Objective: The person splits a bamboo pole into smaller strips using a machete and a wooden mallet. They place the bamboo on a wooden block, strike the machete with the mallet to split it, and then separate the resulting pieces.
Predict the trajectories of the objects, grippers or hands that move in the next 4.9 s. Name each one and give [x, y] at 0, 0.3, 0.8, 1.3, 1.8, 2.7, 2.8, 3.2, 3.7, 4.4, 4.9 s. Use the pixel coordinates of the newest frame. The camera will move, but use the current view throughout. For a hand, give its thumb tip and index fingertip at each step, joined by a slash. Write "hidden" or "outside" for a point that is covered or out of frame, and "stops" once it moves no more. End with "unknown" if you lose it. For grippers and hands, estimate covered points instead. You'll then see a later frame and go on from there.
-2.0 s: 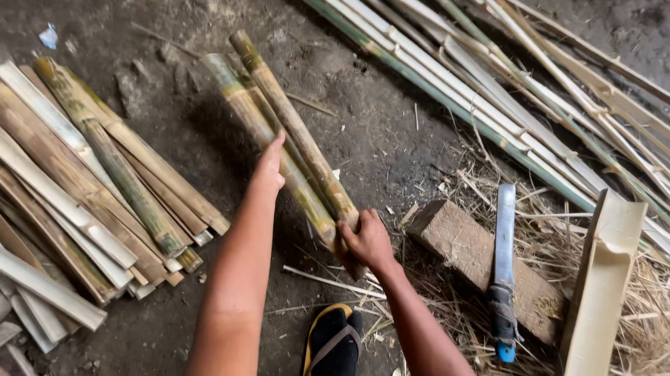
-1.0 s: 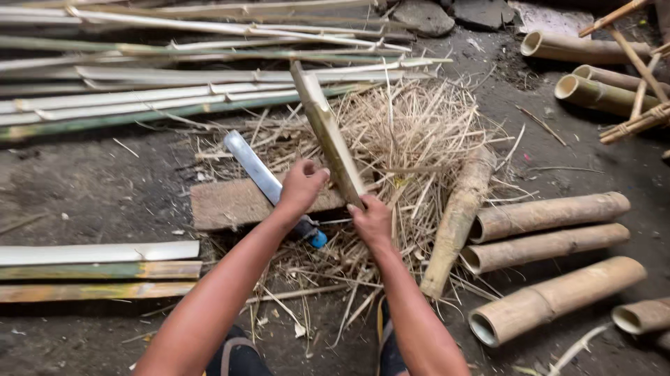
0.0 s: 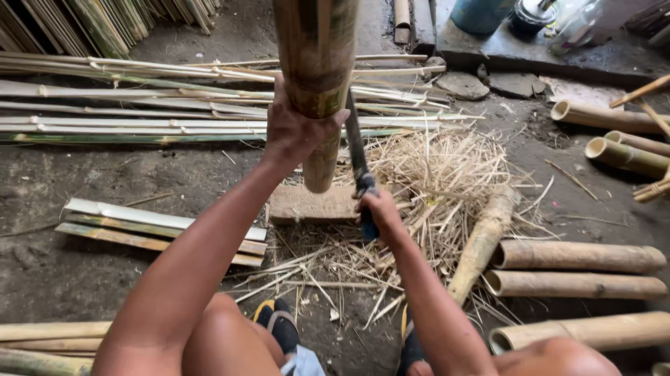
machete with blue-tipped handle: [359, 167] [396, 125] [360, 137] [376, 142] [384, 108] [461, 58] [513, 12] [370, 175] [358, 179] [341, 215] [364, 203]
half-round bamboo section: [317, 94] [324, 151] [350, 200] [353, 197] [352, 175] [404, 94] [414, 65] [387, 126] [370, 90] [360, 138] [303, 102]
narrow pale bamboo strip: hidden hidden hidden hidden hidden hidden hidden [440, 116] [415, 73] [468, 259] [468, 259]
left hand: [345, 118]/[305, 84] [347, 173]/[313, 128] [369, 208]/[337, 176] [372, 206]/[343, 172] [371, 183]/[334, 155] unknown
right hand: [360, 198]/[360, 192] [390, 199]/[405, 173] [390, 278]/[401, 238] [390, 274]/[407, 228] [414, 240]/[429, 226] [478, 111]/[484, 78] [512, 106]/[512, 78] [370, 205]/[376, 194] [359, 194]/[356, 188] [332, 230]/[338, 230] [352, 225]/[360, 224]

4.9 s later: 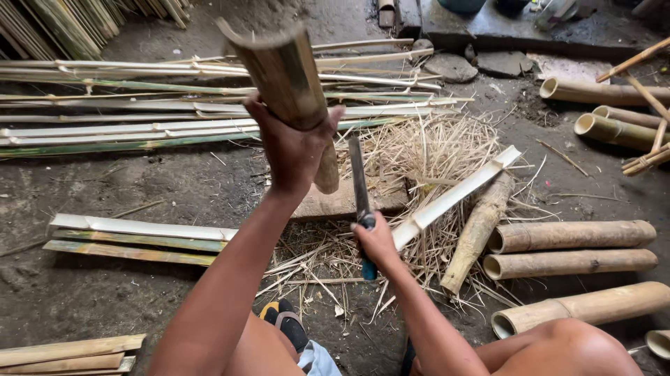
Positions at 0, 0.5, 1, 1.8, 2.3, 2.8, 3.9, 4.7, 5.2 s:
machete with blue-tipped handle: [362, 204] [393, 130] [370, 138] [466, 84] [385, 64] [385, 106] [333, 173] [323, 238] [326, 204]
half-round bamboo section: [300, 110] [347, 179] [356, 192] [370, 136] [373, 140] [372, 141] [312, 75] [303, 156] [278, 133]
narrow pale bamboo strip: hidden hidden hidden hidden hidden hidden [342, 55] [327, 102] [327, 102]
left hand: [345, 112]/[284, 83] [370, 200]/[359, 199] [375, 208]/[368, 195] [373, 148]/[365, 143] outside outside/[325, 6] [352, 102]/[336, 86] [322, 134]/[321, 143] [294, 147]/[293, 145]
right hand: [352, 227]/[361, 226] [401, 264]/[416, 228] [398, 274]/[406, 229] [475, 185]/[501, 136] [408, 123]/[407, 94] [404, 154]/[409, 144] [333, 186]/[339, 181] [318, 242]/[326, 239] [338, 173]/[342, 169]

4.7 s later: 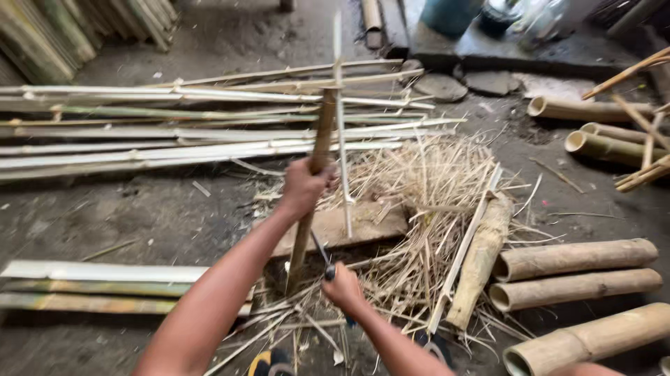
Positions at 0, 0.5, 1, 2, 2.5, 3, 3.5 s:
machete with blue-tipped handle: [328, 267] [331, 231] stops
half-round bamboo section: [313, 188] [283, 159] [305, 143] [483, 230] [494, 232] [380, 156] [129, 252]
narrow pale bamboo strip: [466, 243] [466, 243] [466, 243] [520, 216] [532, 222] [415, 152] [118, 244]
narrow pale bamboo strip: [342, 136] [342, 136] [361, 132] [533, 218] [547, 217] [421, 158] [71, 260]
left hand: [335, 165]/[332, 174] [300, 174]/[298, 172] [321, 175]/[314, 166] [488, 248]/[468, 240] [503, 250]/[487, 244] [414, 189]/[408, 193] [160, 255]/[162, 263]
right hand: [324, 276]/[333, 272] [345, 200]/[350, 195] [374, 183]/[372, 182] [456, 282]/[476, 270] [473, 277]/[477, 270] [421, 257]/[425, 217] [211, 287]/[210, 272]

